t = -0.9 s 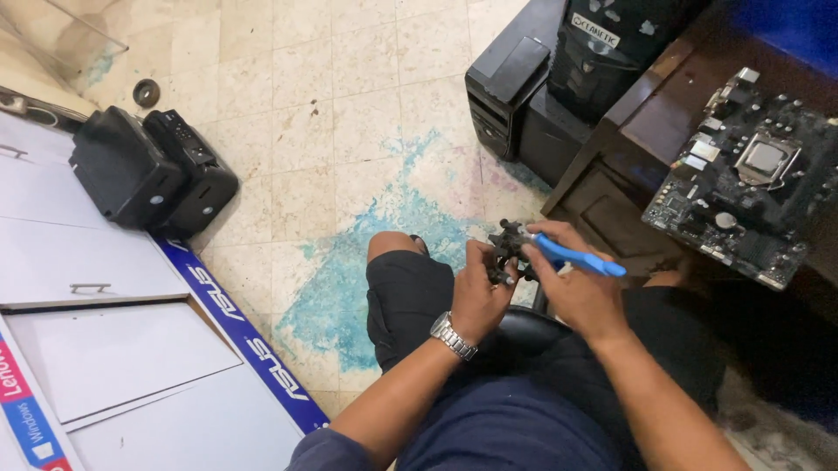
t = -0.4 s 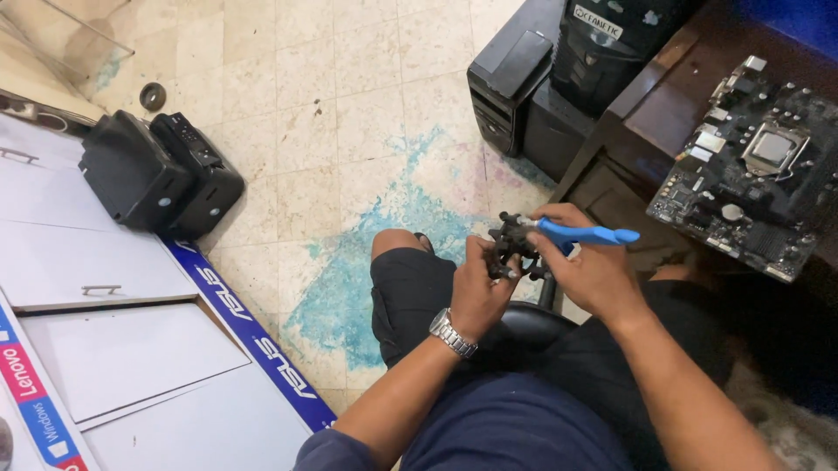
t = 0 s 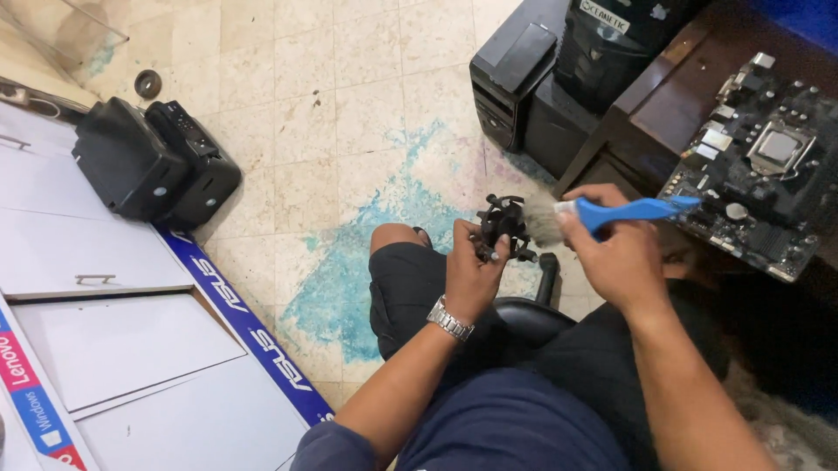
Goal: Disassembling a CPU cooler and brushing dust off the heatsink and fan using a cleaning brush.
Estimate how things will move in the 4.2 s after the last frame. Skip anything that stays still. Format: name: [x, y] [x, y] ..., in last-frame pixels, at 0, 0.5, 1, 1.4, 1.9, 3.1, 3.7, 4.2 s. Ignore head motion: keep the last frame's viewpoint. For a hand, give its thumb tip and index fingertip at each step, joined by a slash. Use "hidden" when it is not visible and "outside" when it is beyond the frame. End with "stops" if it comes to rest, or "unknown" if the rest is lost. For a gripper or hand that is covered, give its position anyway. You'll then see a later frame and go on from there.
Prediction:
black CPU cooler fan: [504, 226] [507, 227] [497, 216] [496, 221] [482, 216] [517, 247] [511, 238] [477, 216]
blue-handled cleaning brush: [602, 215] [554, 225] [596, 221] [595, 231] [620, 239] [576, 250] [564, 238] [658, 241]
left hand: [503, 239]/[485, 238] [510, 240]/[492, 241] [491, 229]/[474, 229] [493, 223]/[481, 225] [477, 221]/[464, 223] [523, 258]/[494, 236] [517, 248]/[490, 226] [478, 225]/[457, 206]
right hand: [562, 220]/[568, 202] [539, 220]/[539, 206] [557, 224]/[564, 208] [560, 234]/[566, 219] [586, 232]/[591, 224] [535, 236]/[541, 221] [534, 226]/[538, 211] [609, 227]/[626, 212]

